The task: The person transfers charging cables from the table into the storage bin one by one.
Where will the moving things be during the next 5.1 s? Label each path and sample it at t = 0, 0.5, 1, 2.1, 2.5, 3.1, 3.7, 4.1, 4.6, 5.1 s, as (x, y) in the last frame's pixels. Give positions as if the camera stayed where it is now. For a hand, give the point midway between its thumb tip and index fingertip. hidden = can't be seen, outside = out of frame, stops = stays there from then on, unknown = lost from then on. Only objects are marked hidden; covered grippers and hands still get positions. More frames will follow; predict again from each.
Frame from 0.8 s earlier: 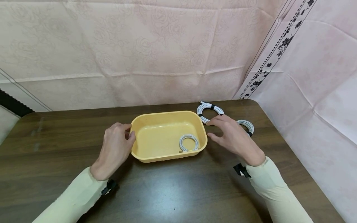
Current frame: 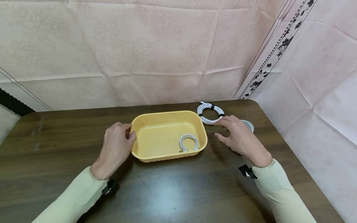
right hand: (213, 130) (215, 131) (219, 132) (222, 133) (224, 133) (227, 134) (233, 135) (235, 134) (238, 137) (240, 139)

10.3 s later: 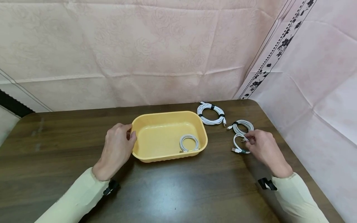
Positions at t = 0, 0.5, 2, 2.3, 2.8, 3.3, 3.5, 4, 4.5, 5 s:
small coiled white USB cable with green tie: (241, 144) (241, 143) (240, 139) (239, 138) (238, 137) (236, 136) (236, 135) (234, 134) (233, 133) (231, 132)
right hand: (246, 139) (246, 138) (243, 136) (243, 135) (241, 133) (240, 132) (240, 132) (238, 132) (237, 130) (235, 128)

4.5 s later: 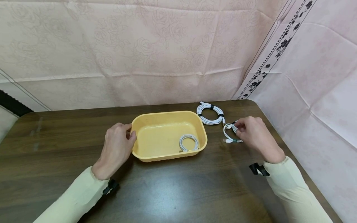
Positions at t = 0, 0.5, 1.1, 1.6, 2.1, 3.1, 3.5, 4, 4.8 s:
small coiled white USB cable with green tie: (232, 133) (230, 132) (228, 129) (227, 129) (224, 128) (220, 125) (217, 125) (214, 124) (211, 123)
right hand: (236, 130) (234, 128) (232, 126) (231, 125) (228, 125) (224, 122) (222, 121) (218, 120) (215, 118)

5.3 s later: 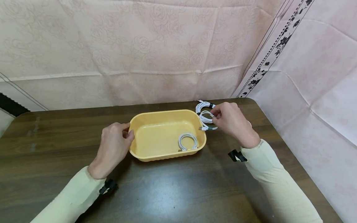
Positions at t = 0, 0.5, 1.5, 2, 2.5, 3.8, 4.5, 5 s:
small coiled white USB cable with green tie: (208, 121) (206, 120) (200, 121) (198, 120) (194, 120) (187, 121) (185, 123) (184, 124)
right hand: (211, 116) (208, 115) (203, 116) (202, 118) (199, 117) (190, 116) (187, 117) (184, 118)

